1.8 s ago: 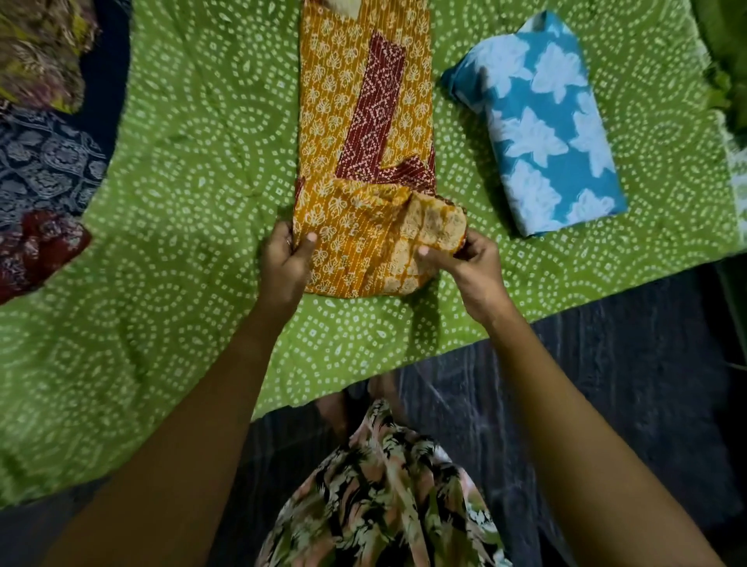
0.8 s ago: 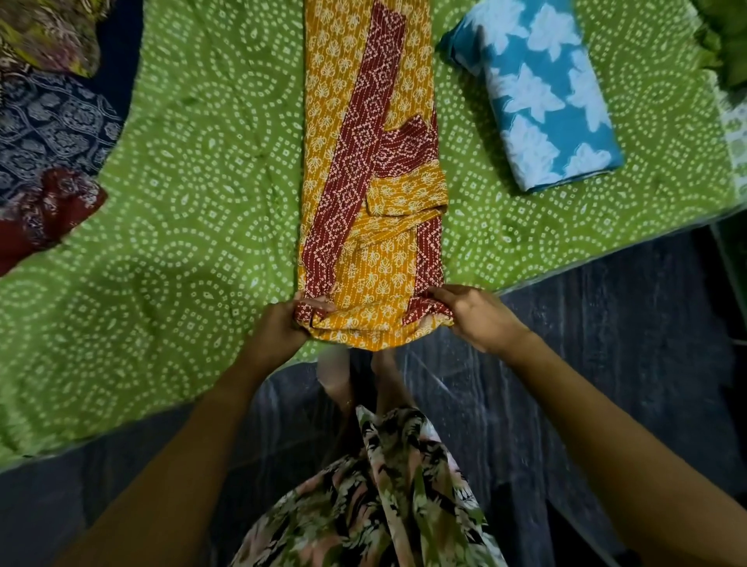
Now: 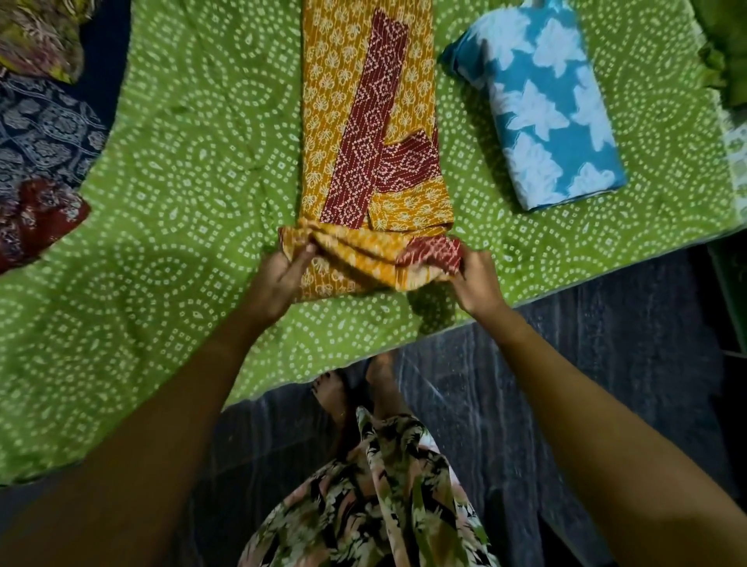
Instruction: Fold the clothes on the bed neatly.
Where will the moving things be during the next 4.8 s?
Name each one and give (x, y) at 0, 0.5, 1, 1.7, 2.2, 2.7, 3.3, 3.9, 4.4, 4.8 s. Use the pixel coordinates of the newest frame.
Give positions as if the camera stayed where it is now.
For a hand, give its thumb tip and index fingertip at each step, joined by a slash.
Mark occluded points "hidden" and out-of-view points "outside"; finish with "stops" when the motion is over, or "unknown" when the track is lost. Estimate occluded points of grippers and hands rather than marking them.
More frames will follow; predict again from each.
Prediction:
orange patterned garment with maroon trim: (369, 158) (369, 143) (369, 151) (370, 151) (365, 219) (359, 198) (361, 192) (365, 220) (366, 186) (364, 188)
left hand: (319, 247)/(330, 265) (319, 218)/(304, 192) (351, 233)/(341, 197) (317, 257)/(352, 211) (337, 292)/(341, 289) (352, 247)/(344, 211) (364, 298)/(343, 207) (341, 287)/(341, 262) (354, 239)/(341, 203) (358, 231)/(354, 243)
right hand: (441, 254)/(441, 247) (455, 215)/(466, 223) (385, 217)/(387, 186) (403, 258)/(388, 212) (436, 291)/(419, 280) (424, 221)/(413, 187) (374, 244)/(376, 200) (416, 262)/(380, 249) (396, 225)/(377, 199) (377, 179)/(378, 133)

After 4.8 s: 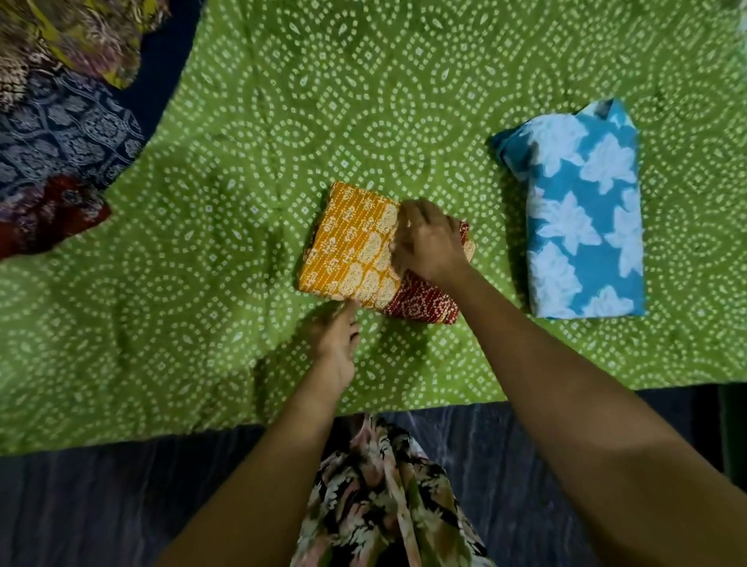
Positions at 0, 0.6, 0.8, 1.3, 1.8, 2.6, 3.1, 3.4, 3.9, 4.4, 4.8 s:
orange patterned garment with maroon trim: (381, 253) (485, 215) (627, 206) (636, 238) (619, 200) (619, 200) (619, 200) (619, 200) (619, 200) (619, 200) hidden
yellow and purple floral garment: (79, 35) (79, 35) (79, 35) (79, 35) (79, 35) (79, 35) (79, 35) outside outside hidden hidden
left hand: (362, 298)/(356, 304) (480, 225)/(480, 219) (626, 217)/(596, 207) (548, 212)/(542, 220) (209, 58)/(255, 78) outside outside outside outside unknown
right hand: (395, 248)/(408, 201) (540, 214)/(546, 199) (707, 224)/(719, 208) (590, 242)/(590, 225) (323, 47)/(320, 76) outside outside outside outside unknown

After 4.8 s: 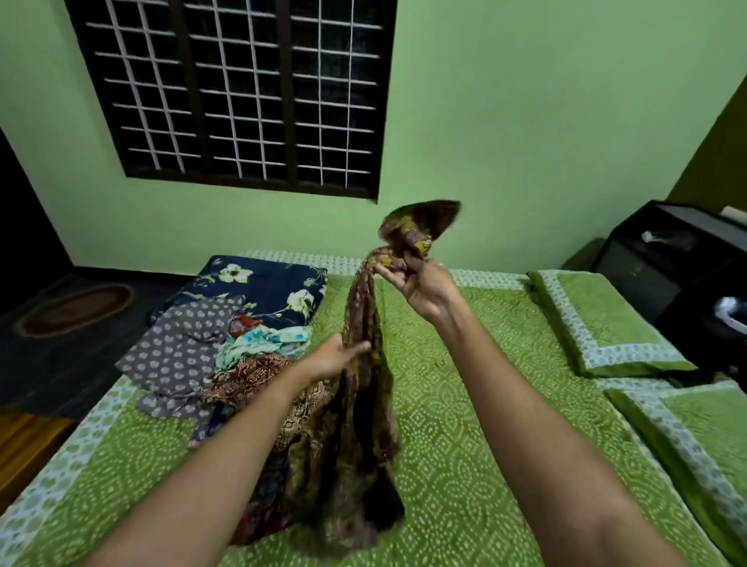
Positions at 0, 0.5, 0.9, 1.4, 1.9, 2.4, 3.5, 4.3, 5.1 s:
yellow and purple floral garment: (356, 392) (368, 373) (348, 378) (354, 379) (367, 373) (349, 373) (371, 357) (362, 378) (366, 411)
left hand: (386, 339)/(355, 346) (369, 275)/(366, 287) (355, 262)/(358, 276) (354, 264)/(348, 288) (352, 272)/(349, 265) (349, 254)/(345, 251) (223, 282)/(284, 284) (320, 271)/(341, 291) (298, 288)/(290, 284)
right hand: (399, 261)/(392, 253) (381, 270)/(381, 280) (411, 251)/(375, 290) (389, 286)/(387, 289) (395, 253)/(401, 272) (408, 288)/(418, 272) (425, 274)/(397, 286) (397, 283)/(392, 294) (461, 301)/(486, 285)

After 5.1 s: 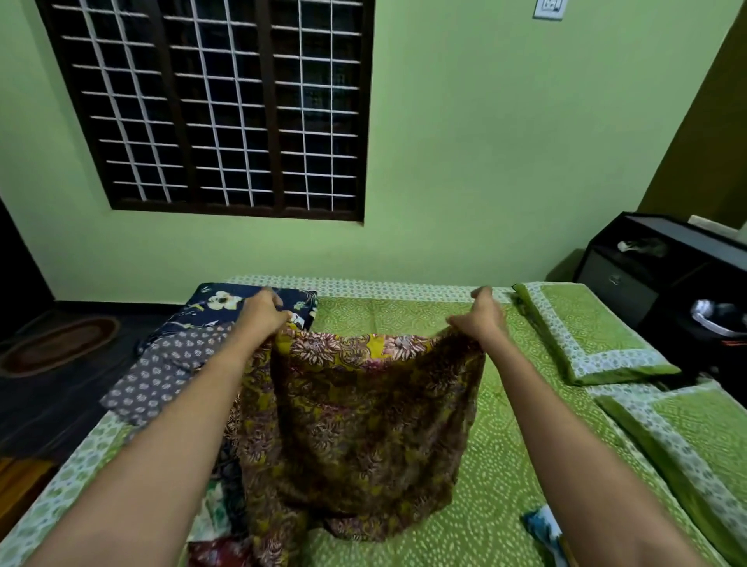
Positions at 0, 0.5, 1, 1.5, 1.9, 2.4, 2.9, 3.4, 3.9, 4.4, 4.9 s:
yellow and purple floral garment: (362, 433) (371, 437) (351, 438) (380, 427) (374, 424) (341, 426) (378, 419) (365, 386) (371, 405) (317, 405) (319, 406)
left hand: (289, 312)/(281, 309) (302, 343)/(303, 332) (314, 284)/(320, 281) (342, 301)/(354, 301) (365, 333)/(360, 307) (351, 335)/(354, 317) (311, 377)/(338, 344) (315, 311)/(327, 322) (322, 280)/(324, 294) (326, 259)/(334, 273) (312, 265)/(320, 280)
right hand: (448, 317)/(472, 300) (451, 327)/(460, 325) (371, 362)/(358, 363) (365, 323)/(373, 275) (368, 326)/(372, 305) (382, 339)/(382, 329) (406, 309)/(402, 299) (454, 306)/(441, 277) (443, 323)/(415, 300) (372, 375)/(366, 348) (344, 405)/(380, 390)

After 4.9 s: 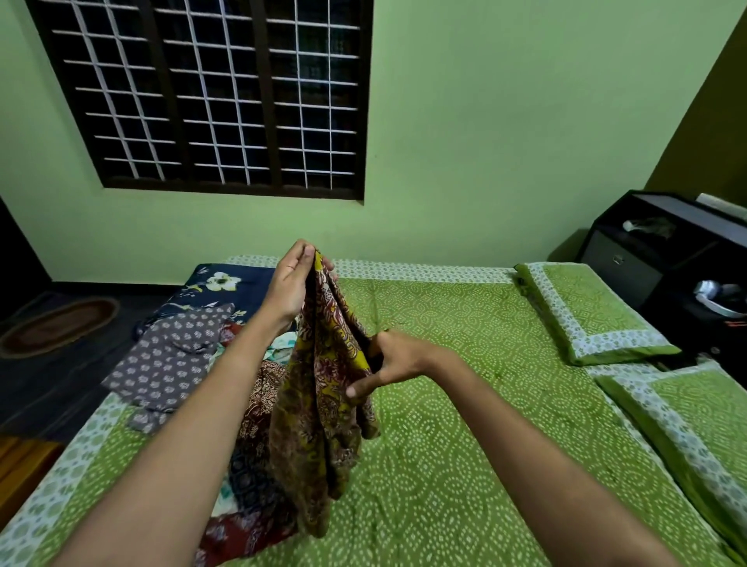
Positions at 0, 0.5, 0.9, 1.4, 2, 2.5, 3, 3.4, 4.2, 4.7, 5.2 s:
yellow and purple floral garment: (322, 392) (352, 385) (400, 383) (413, 386) (473, 307) (443, 409) (416, 536) outside (423, 547) (419, 532) (411, 538)
left hand: (313, 247)/(321, 262) (319, 272)/(322, 281) (325, 282)/(319, 275) (357, 272)/(360, 258) (428, 248)/(434, 237) (391, 445)/(394, 437) outside outside (443, 502)/(440, 505) (435, 515)/(436, 496) (422, 506)/(419, 483)
right hand: (347, 390)/(384, 375) (437, 315)/(432, 315) (463, 292)/(457, 278) (497, 299)/(495, 284) (540, 262)/(540, 249) (507, 469)/(500, 463) outside outside (480, 529)/(475, 526) (469, 493)/(473, 491) (434, 505)/(434, 484)

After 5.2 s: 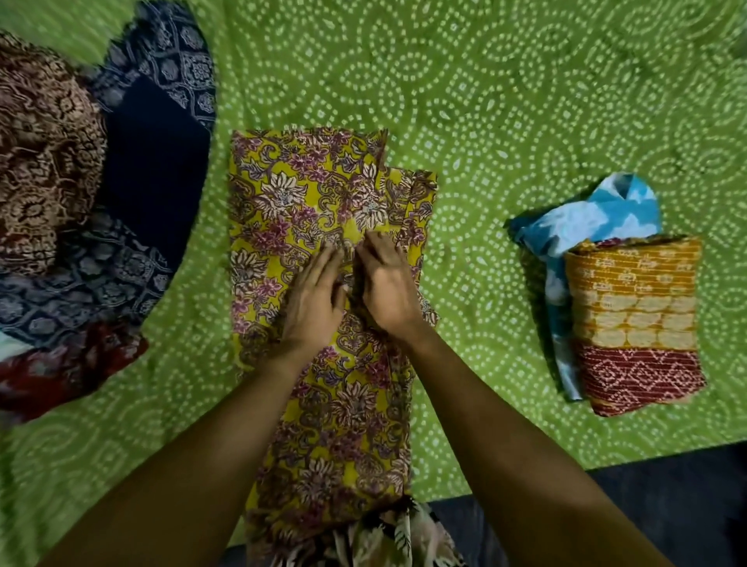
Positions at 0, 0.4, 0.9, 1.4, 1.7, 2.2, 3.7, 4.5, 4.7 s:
yellow and purple floral garment: (327, 327) (327, 338) (324, 361) (321, 387) (317, 389) (317, 319) (315, 385) (312, 405) (316, 390)
left hand: (343, 281)/(337, 245) (345, 338)/(342, 299) (303, 492)/(308, 453) (284, 528)/(273, 504) (261, 527)/(269, 526) (320, 450)/(295, 390) (262, 474)/(290, 418) (247, 379)/(242, 357) (283, 431)/(273, 429)
right hand: (364, 274)/(364, 240) (357, 337)/(367, 295) (380, 487)/(395, 443) (377, 505)/(383, 489) (395, 504)/(417, 483) (341, 435)/(355, 393) (371, 455)/(333, 415) (333, 378)/(322, 343) (318, 380)/(313, 340)

